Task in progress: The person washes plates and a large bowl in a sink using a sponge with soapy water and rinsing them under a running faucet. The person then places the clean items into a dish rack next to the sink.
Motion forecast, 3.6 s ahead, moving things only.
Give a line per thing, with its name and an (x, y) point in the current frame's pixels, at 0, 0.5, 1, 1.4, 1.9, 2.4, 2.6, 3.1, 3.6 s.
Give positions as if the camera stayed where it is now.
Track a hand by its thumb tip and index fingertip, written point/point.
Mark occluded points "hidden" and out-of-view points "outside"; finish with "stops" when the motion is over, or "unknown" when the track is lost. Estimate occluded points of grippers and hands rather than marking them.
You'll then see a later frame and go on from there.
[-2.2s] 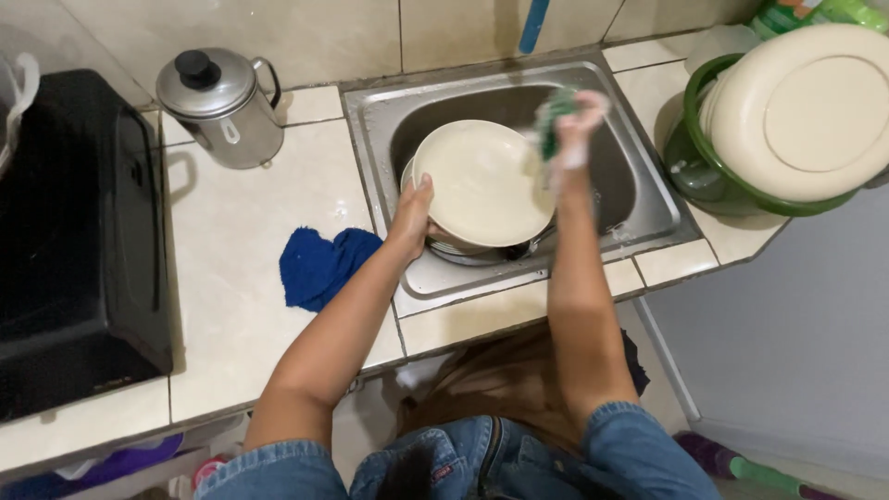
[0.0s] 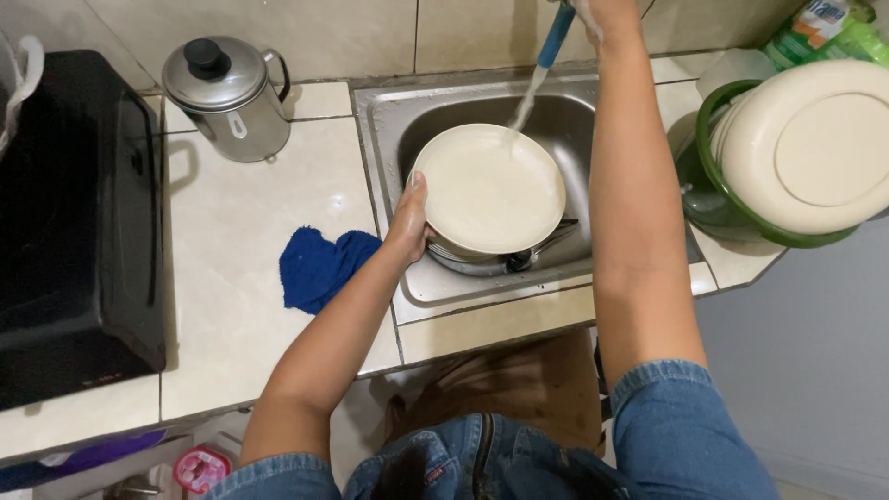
cream plate: (489, 189) (514, 193) (552, 134) (550, 110) (505, 104) (549, 179) (538, 185) (517, 136) (514, 135)
green soapy sponge: hidden (623, 55) (647, 192) stops
left hand: (419, 172)/(436, 174) (446, 190)/(456, 194) (510, 142)/(505, 140) (520, 111)/(511, 104) (459, 101)/(469, 82) (530, 160)/(544, 160) (519, 170)/(530, 172) (499, 125)/(501, 115) (479, 120)/(487, 100)

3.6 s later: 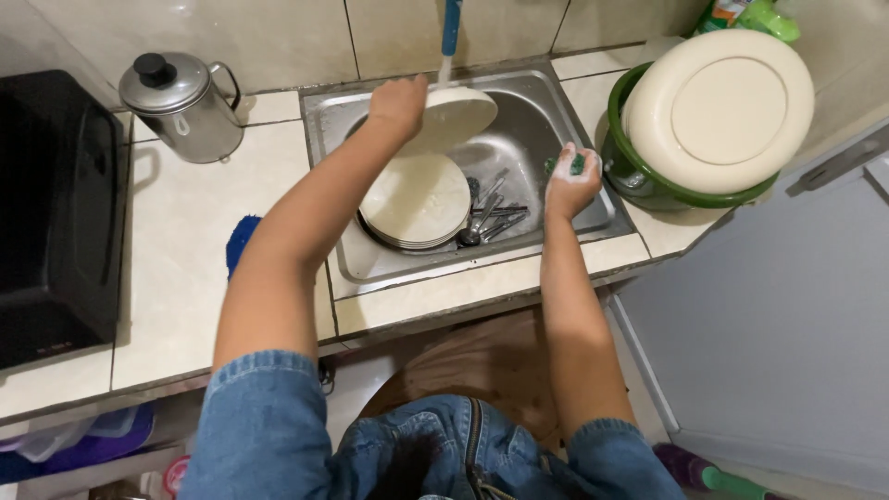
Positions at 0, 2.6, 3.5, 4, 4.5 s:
cream plate: (444, 119) (393, 100) (668, 80) (717, 107) (712, 114)
green soapy sponge: (569, 165) (510, 35) (539, 196) stops
left hand: (410, 107)/(415, 89) (354, 125)/(346, 106) (630, 81)/(642, 67) (671, 107)/(701, 119) (648, 156)/(712, 128)
right hand: (570, 144)/(576, 153) outside/(523, 6) (523, 196)/(535, 191) stops

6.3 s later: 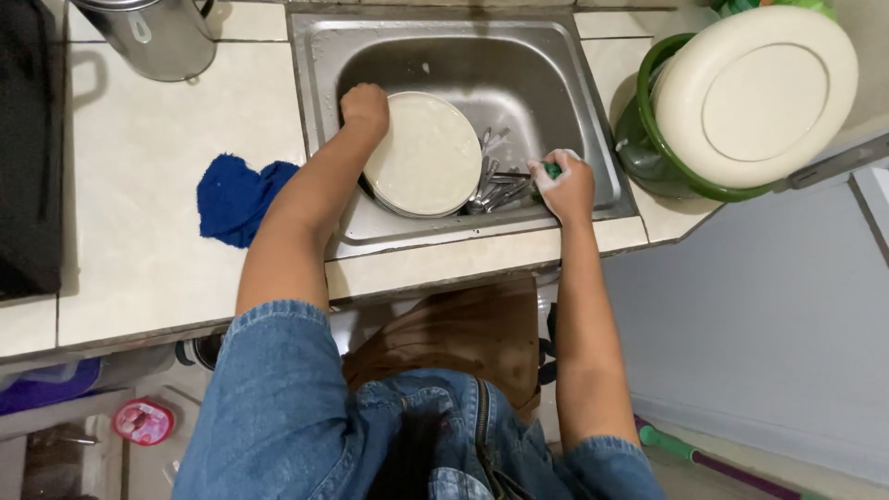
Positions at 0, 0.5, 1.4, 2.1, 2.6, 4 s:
cream plate: (422, 153) (438, 135) (423, 110) (400, 102) (434, 134) (426, 123)
green soapy sponge: (550, 169) (553, 167) (419, 92) (431, 117) (458, 105) (454, 106)
left hand: (373, 107)/(371, 102) (421, 77)/(420, 52) (374, 153)/(383, 122) (371, 158)/(384, 131) (386, 174)/(403, 144) (380, 169)/(399, 134)
right hand: (530, 164)/(549, 163) (533, 159)/(552, 161) (411, 98)/(420, 64) (432, 147)/(420, 118) (437, 109)/(455, 101) (438, 110)/(455, 104)

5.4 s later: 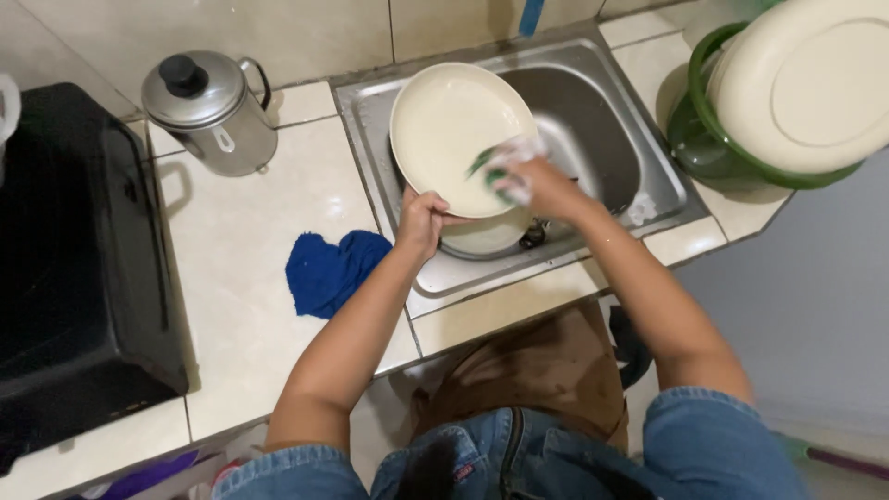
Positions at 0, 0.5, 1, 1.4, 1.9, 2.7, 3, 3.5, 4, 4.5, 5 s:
cream plate: (463, 140) (482, 155) (508, 153) (486, 181) (476, 165) (467, 142) (457, 141) (478, 135) (490, 148) (489, 158) (495, 160)
green soapy sponge: (496, 169) (463, 212) (597, 85) (456, 153) (481, 110) (502, 146) (422, 180) (568, 87) (559, 96) (556, 97) (547, 119)
left hand: (442, 203)/(439, 165) (436, 186)/(442, 178) (474, 204)/(468, 177) (477, 206)/(475, 182) (455, 177)/(452, 161) (408, 155)/(434, 150) (381, 160)/(417, 150) (395, 157)/(424, 148) (480, 210)/(464, 174) (467, 195)/(465, 180) (435, 172)/(450, 169)
right hand: (501, 185)/(489, 170) (469, 240)/(457, 211) (576, 71)/(585, 86) (435, 143)/(440, 136) (455, 104)/(451, 91) (491, 153)/(488, 117) (419, 199)/(411, 168) (568, 66)/(557, 86) (549, 81)/(544, 76) (554, 81)/(544, 89) (546, 96)/(544, 109)

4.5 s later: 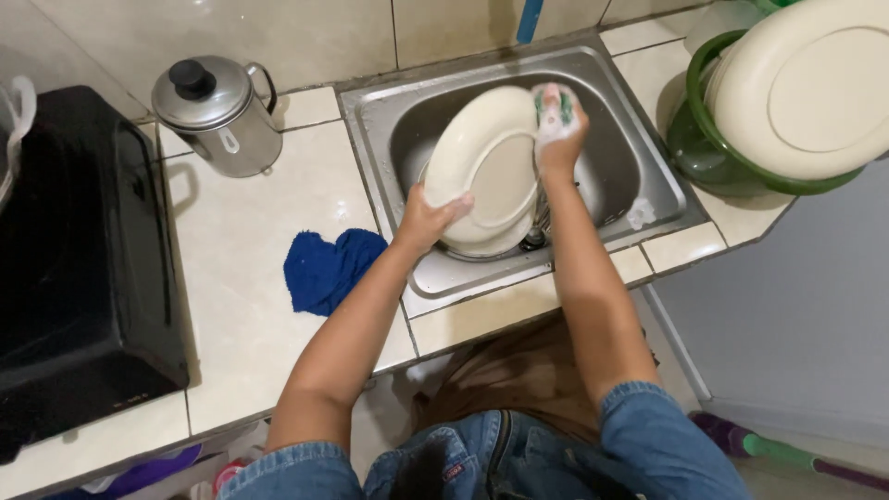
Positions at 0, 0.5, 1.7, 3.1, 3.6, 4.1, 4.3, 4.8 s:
cream plate: (486, 164) (494, 167) (479, 156) (490, 175) (493, 178) (514, 192) (502, 186) (470, 99)
green soapy sponge: (553, 106) (543, 127) (485, 205) hidden hidden (576, 43) (621, 128) (601, 169)
left hand: (464, 200)/(463, 186) (435, 178)/(450, 175) (410, 166)/(413, 155) (420, 170)/(433, 162) (420, 168)/(438, 168) (447, 183)/(460, 196) (454, 194)/(455, 194) (440, 125)/(437, 108)
right hand: (550, 90)/(541, 98) (542, 104)/(540, 117) (482, 231)/(473, 218) unknown

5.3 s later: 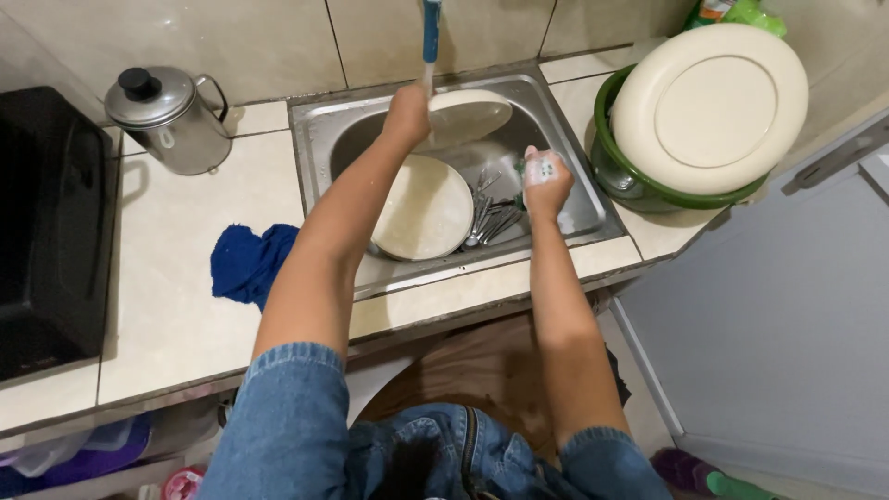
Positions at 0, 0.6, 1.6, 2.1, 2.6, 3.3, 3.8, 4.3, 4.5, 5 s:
cream plate: (458, 119) (440, 167) (402, 127) (389, 153) (446, 141) (481, 157) (414, 198) (444, 182) (451, 160) (387, 132)
green soapy sponge: (531, 174) (542, 174) (540, 175) (539, 172) (542, 174) (558, 171) (543, 179) (542, 180) (544, 179) (542, 172)
left hand: (423, 112)/(429, 96) (428, 157)/(438, 157) (356, 118)/(368, 105) (357, 141)/(363, 134) (404, 139)/(405, 134) (440, 150)/(437, 164) (378, 160)/(382, 171) (400, 182)/(399, 181) (417, 174)/(413, 167) (355, 130)/(351, 121)
right hand: (529, 149)/(534, 159) (548, 149)/(551, 158) (543, 147)/(546, 159) (542, 145)/(546, 158) (548, 147)/(550, 159) (554, 147)/(554, 158) (555, 144)/(553, 156) (555, 148)/(552, 161) (556, 147)/(553, 160) (543, 139)/(546, 155)

